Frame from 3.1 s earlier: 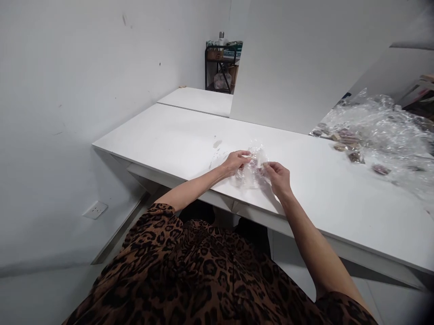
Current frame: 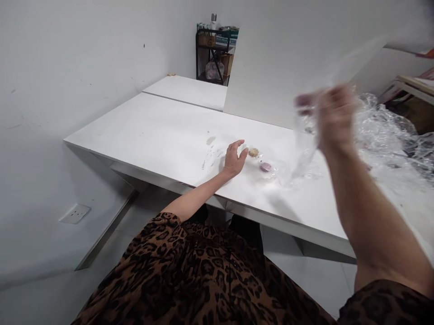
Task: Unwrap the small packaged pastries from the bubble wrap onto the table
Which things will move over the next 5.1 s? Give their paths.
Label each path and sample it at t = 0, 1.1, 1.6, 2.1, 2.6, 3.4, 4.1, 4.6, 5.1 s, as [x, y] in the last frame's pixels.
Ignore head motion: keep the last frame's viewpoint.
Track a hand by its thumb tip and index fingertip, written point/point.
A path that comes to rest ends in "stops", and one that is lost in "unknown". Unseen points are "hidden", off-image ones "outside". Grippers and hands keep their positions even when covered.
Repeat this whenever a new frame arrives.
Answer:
clear plastic wrap with purple and brown pastries: hidden hidden hidden [232, 79] [232, 79] [232, 79] [232, 79] [272, 118] [296, 136]
left hand: [246, 150]/[244, 142] [243, 150]/[242, 143] [240, 145]/[234, 155] [233, 140]/[221, 153] [232, 140]/[230, 141] [214, 122]/[214, 123] [220, 123]/[222, 125] [249, 112]/[243, 118] [256, 132]/[254, 141]

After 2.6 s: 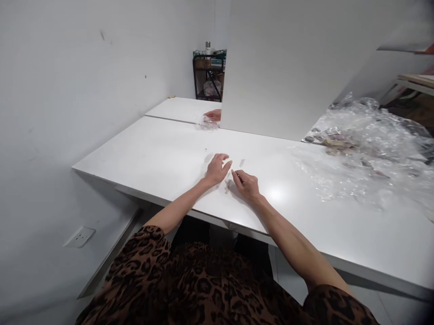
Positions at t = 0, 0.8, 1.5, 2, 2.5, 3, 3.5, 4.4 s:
clear plastic wrap with purple and brown pastries: [207, 122] [207, 122] [207, 122] [253, 151] [276, 172] [241, 181] [239, 180] [201, 183]
left hand: [228, 158]/[226, 159] [211, 139]/[212, 140] [217, 139]/[219, 141] [241, 131]/[237, 136] [251, 150]/[250, 157] [237, 158]/[233, 161] [242, 171]/[245, 162] [240, 163]/[236, 158]
right hand: [232, 172]/[233, 178] [231, 173]/[232, 179] [231, 173]/[233, 181] [244, 160]/[254, 151] unknown

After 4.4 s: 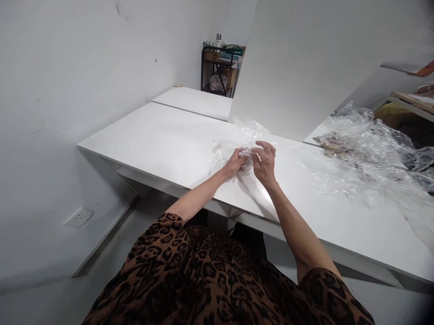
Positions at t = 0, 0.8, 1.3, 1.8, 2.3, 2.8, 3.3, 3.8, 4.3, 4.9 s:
clear plastic wrap with purple and brown pastries: [247, 152] [251, 161] [243, 163] [248, 160] [253, 164] [257, 162] [269, 155] [293, 155] [288, 157] [334, 155]
left hand: [251, 155]/[246, 150] [249, 154]/[253, 149] [236, 141]/[247, 151] [244, 153]/[251, 150] [243, 150]/[251, 151] [234, 148]/[241, 148] [241, 147]/[236, 149] [256, 153]/[251, 146] [238, 144]/[238, 135] [219, 128]/[216, 115]
right hand: [253, 154]/[251, 151] [270, 141]/[267, 149] [243, 154]/[239, 151] [263, 154]/[262, 155] [259, 154]/[261, 156] [265, 159]/[273, 162] [282, 132]/[288, 133] [342, 110]/[352, 110] [260, 166]/[255, 164] [323, 155]/[322, 161]

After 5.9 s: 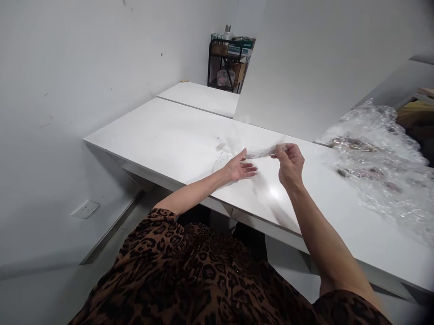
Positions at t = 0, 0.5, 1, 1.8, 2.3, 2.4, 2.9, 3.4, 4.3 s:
clear plastic wrap with brown pastries: [254, 153] [247, 159] [247, 161] [250, 166] [255, 170] [254, 170] [265, 166] [270, 172] [266, 162]
left hand: [247, 149]/[249, 157] [242, 147]/[246, 142] [253, 159]/[252, 157] [253, 170]/[253, 161] [263, 166]/[264, 166] [265, 170]/[267, 166] [266, 173]/[260, 172] [266, 153]/[258, 161] [264, 132]/[260, 138]
right hand: [277, 147]/[279, 149] [284, 176]/[286, 168] [244, 178]/[239, 176] [253, 168]/[265, 156] [259, 164]/[264, 159] [257, 165]/[264, 159] [275, 155]/[272, 159] [278, 161]/[278, 161] [274, 169]/[279, 165]

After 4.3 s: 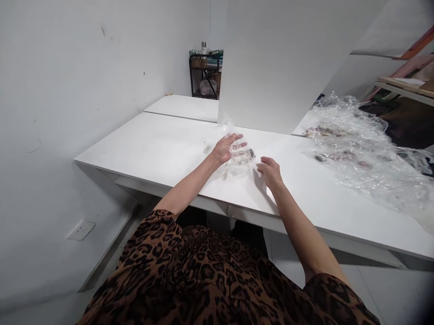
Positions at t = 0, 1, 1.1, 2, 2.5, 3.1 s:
clear plastic wrap with brown pastries: [240, 155] [241, 135] [250, 144] [356, 154] [335, 164] [287, 171]
left hand: [240, 131]/[238, 136] [236, 105]/[242, 108] [248, 117]/[252, 124] [256, 148]/[255, 143] [272, 153]/[277, 151] [285, 172]/[284, 170]
right hand: [257, 163]/[261, 159] [267, 143]/[258, 142] [282, 137]/[258, 140] [370, 152]/[381, 145] [334, 159]/[337, 157] [305, 140]/[278, 141]

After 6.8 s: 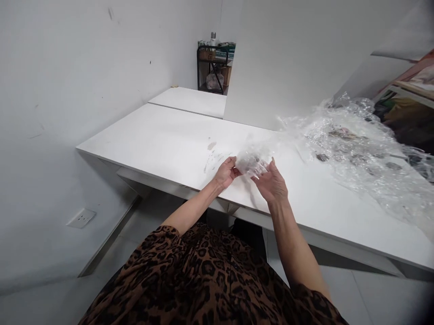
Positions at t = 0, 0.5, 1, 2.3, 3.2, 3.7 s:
clear plastic wrap with dark pastries: [252, 160] [258, 162] [259, 171] [255, 170] [246, 156] [312, 130]
left hand: [238, 157]/[235, 161] [249, 166]/[249, 163] [250, 168]/[250, 162] [246, 129]/[256, 131] [215, 115]/[218, 117] [301, 84]/[304, 82]
right hand: [272, 159]/[267, 159] [269, 158]/[273, 158] [272, 152]/[275, 162] [254, 161]/[256, 162] [274, 155]/[267, 157] [321, 148]/[311, 145]

